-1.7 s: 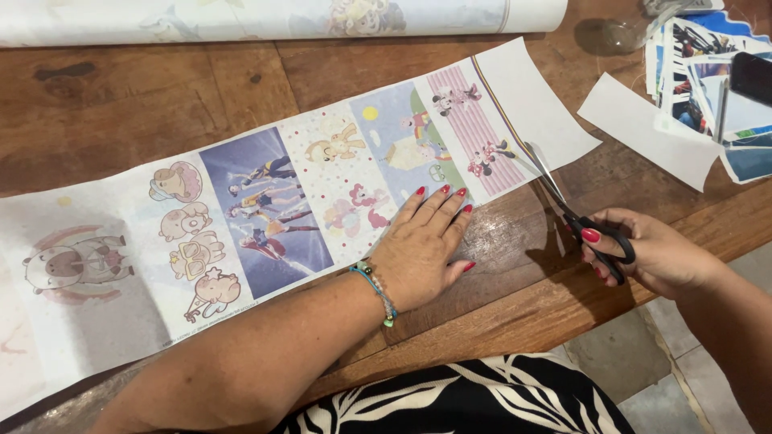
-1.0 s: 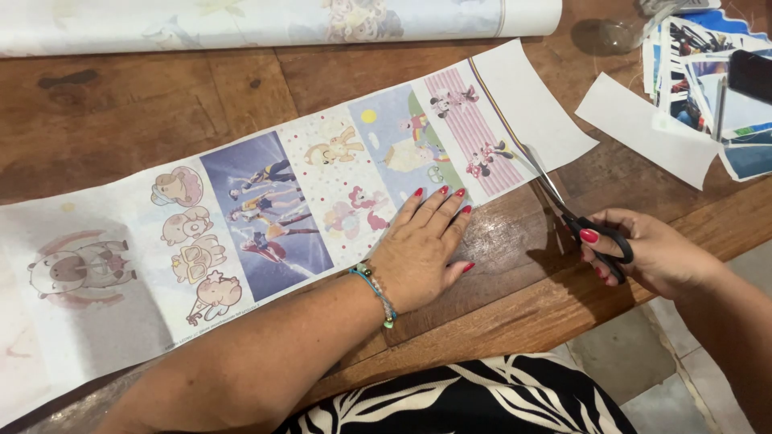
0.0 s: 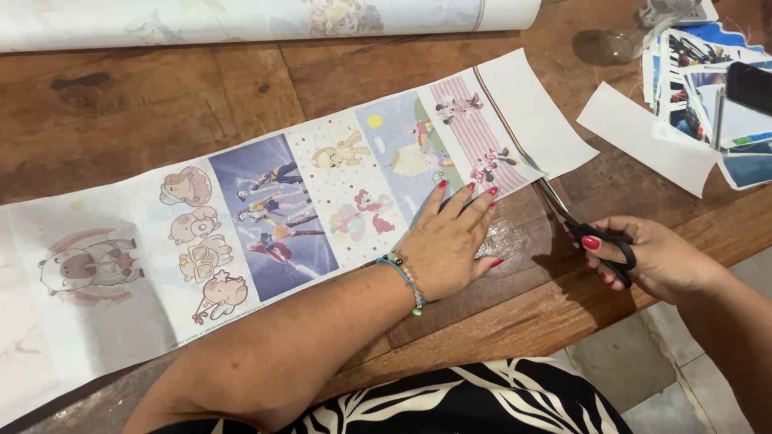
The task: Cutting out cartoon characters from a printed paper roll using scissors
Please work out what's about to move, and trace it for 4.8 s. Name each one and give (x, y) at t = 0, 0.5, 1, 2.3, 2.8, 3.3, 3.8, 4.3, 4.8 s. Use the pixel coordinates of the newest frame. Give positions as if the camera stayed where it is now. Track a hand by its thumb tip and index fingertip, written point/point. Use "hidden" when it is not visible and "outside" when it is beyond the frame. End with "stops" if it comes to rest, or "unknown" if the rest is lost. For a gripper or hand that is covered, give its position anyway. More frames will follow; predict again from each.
black-handled scissors: (572, 224) (567, 214) (566, 216) (567, 217) (557, 198) (554, 195) (554, 197) (551, 194) (550, 188)
right hand: (587, 244)/(582, 242) (585, 228)/(578, 230) (584, 232)/(577, 230) (583, 235)/(578, 231) (573, 213)/(569, 216) (569, 209)/(568, 210) (570, 211)/(566, 211) (564, 206)/(561, 208) (556, 197)/(556, 198)

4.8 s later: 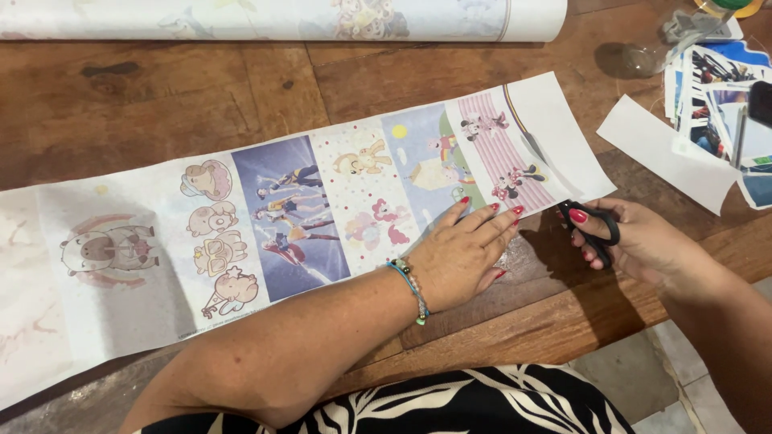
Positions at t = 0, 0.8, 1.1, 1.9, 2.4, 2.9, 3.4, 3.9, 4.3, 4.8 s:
black-handled scissors: (571, 209) (570, 203) (572, 197) (571, 192) (564, 176) (557, 168) (564, 206) (553, 204) (561, 193) (590, 216)
paper strip printed with cartoon characters: (289, 218) (289, 219) (289, 219) (288, 221) (289, 219) (299, 212) (355, 176) (314, 181) (314, 190) (308, 192)
left hand: (501, 273)/(516, 225) (504, 271)/(517, 222) (503, 272)/(516, 226) (503, 272)/(514, 228) (505, 271)/(516, 227) (508, 265)/(520, 220) (513, 231)/(524, 200) (539, 86)/(507, 91) (518, 97)/(517, 108) (517, 99)/(529, 104)
right hand: (577, 219)/(576, 219) (572, 207)/(571, 206) (571, 202)/(570, 203) (566, 202)/(571, 202) (568, 184)/(565, 189) (567, 185)/(557, 184) (577, 222)/(566, 217) (569, 238)/(561, 214) (580, 232)/(570, 202) (610, 252)/(598, 226)

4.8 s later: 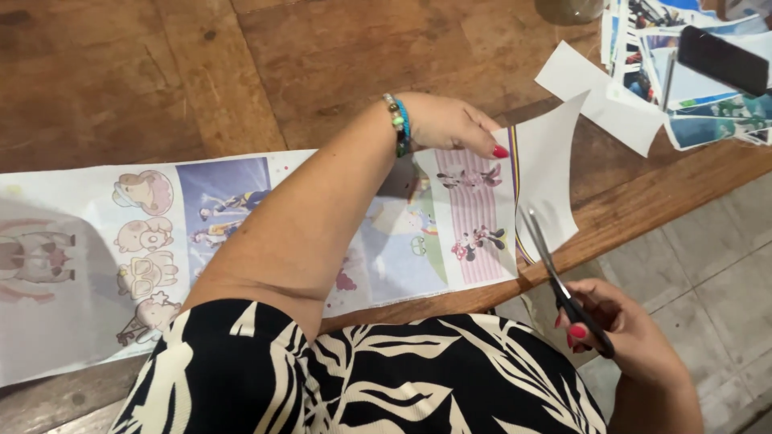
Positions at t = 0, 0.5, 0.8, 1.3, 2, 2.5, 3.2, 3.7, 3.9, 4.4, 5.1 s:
black-handled scissors: (557, 282) (551, 286) (537, 261) (529, 237) (527, 239) (525, 237) (523, 235) (524, 232) (524, 232) (524, 230) (522, 221)
paper strip printed with cartoon characters: (241, 235) (229, 240) stops
left hand: (497, 157)/(511, 161) (497, 150)/(510, 153) (496, 149)/(507, 155) (498, 152)/(509, 144) (496, 154)/(508, 139) (494, 151)/(507, 136) (492, 147)/(505, 133) (490, 143)/(502, 146) stops
right hand: (569, 326)/(564, 293) (580, 335)/(557, 295) (550, 308)/(539, 266) (538, 285)/(533, 238) (526, 276)/(530, 232) (527, 273)/(531, 230) (526, 268)/(532, 228) (522, 269)/(529, 230) (522, 269)/(528, 230) (519, 270)/(527, 230) (518, 264)/(525, 223)

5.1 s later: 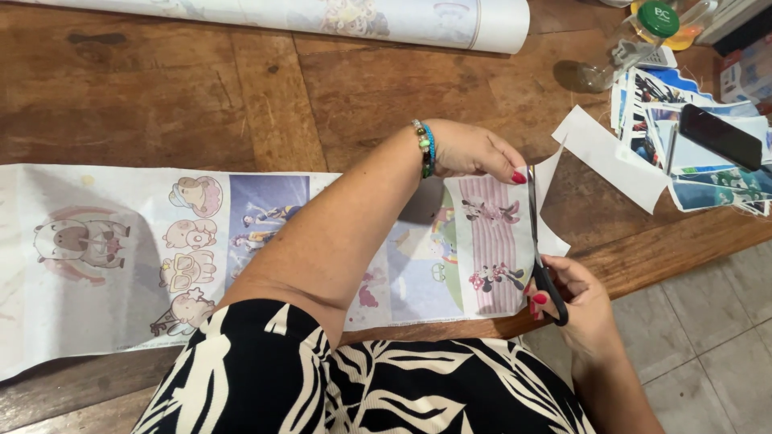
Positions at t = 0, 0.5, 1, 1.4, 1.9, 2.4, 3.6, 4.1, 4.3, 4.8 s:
black-handled scissors: (538, 258) (537, 255) (537, 255) (537, 253) (566, 225) (631, 233) (563, 339) (558, 339) (557, 334) (565, 366)
paper strip printed with cartoon characters: (273, 245) (273, 246) (273, 248) (274, 247) (277, 247) (292, 239) (274, 239) (269, 241) (274, 240) (282, 234)
left hand: (517, 180)/(525, 183) (522, 180)/(530, 169) (523, 181)/(532, 170) (515, 178)/(524, 168) (518, 179)/(530, 191) (477, 218)/(510, 180) (518, 183)/(518, 187) (522, 184)/(517, 189) (522, 187)/(513, 192) (511, 188)/(503, 193)
right hand: (533, 298)/(541, 260) (533, 287)/(543, 254) (532, 284)/(543, 251) (532, 284)/(543, 252) (565, 254)/(563, 230) (629, 277)/(611, 232) (558, 378)/(562, 336) (550, 372)/(555, 331) (555, 378)/(559, 336) (578, 404)/(568, 381)

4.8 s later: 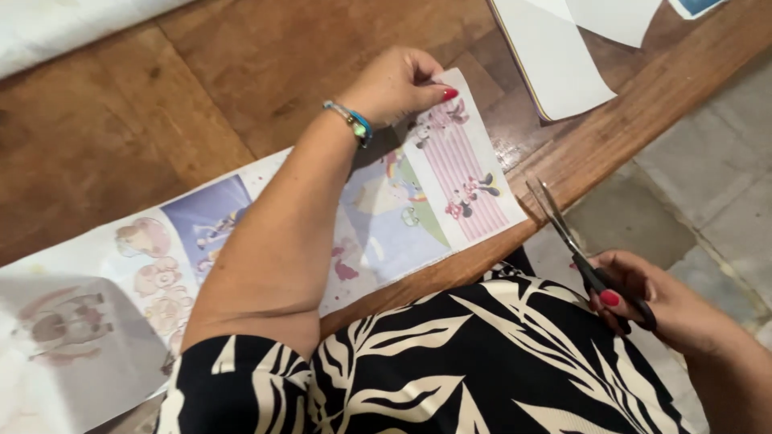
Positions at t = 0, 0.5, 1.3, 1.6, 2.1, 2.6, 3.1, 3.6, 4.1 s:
black-handled scissors: (579, 259) (567, 275) (557, 269) (557, 267) (558, 267) (557, 266) (556, 268) (554, 268) (546, 251)
right hand: (600, 295)/(588, 272) (576, 313)/(569, 295) (557, 304)/(556, 277) (558, 303)/(557, 275) (559, 302)/(558, 273) (559, 302)/(558, 272) (557, 305)/(557, 270) (552, 305)/(556, 272) (544, 287)/(550, 252)

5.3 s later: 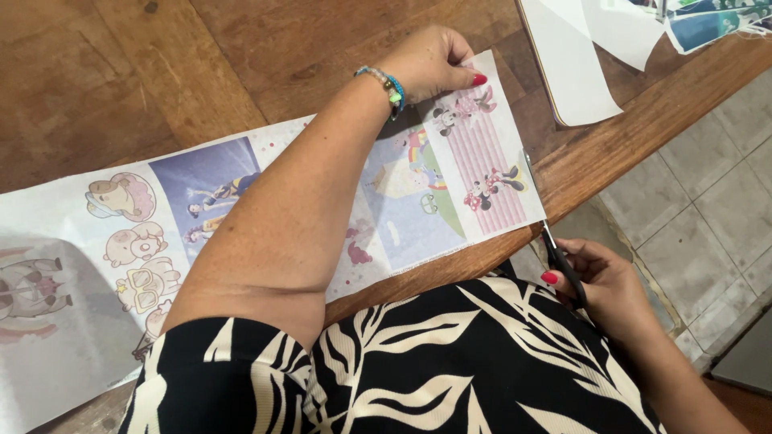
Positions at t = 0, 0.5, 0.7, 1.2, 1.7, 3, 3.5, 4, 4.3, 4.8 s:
black-handled scissors: (551, 242) (550, 239) (551, 235) (568, 226) (550, 215) (589, 284) (570, 265) (560, 222) (568, 222) (565, 215)
paper strip printed with cartoon characters: (224, 217) (224, 218) (222, 219) (220, 221) (220, 231) stops
left hand: (481, 80)/(469, 89) (485, 85)/(476, 92) (489, 83)/(468, 91) (499, 67)/(483, 78) (486, 77)/(499, 57) (469, 62)/(433, 82) (459, 62)/(444, 82) (462, 63)/(456, 69) stops
right hand: (546, 281)/(551, 247) (542, 275)/(551, 243) (543, 271)/(552, 238) (581, 275)/(568, 239) (562, 258)/(545, 219) (637, 320)/(583, 297) (626, 305)/(568, 281) (584, 264)/(552, 227) (587, 269)/(551, 224) (579, 257)/(546, 210)

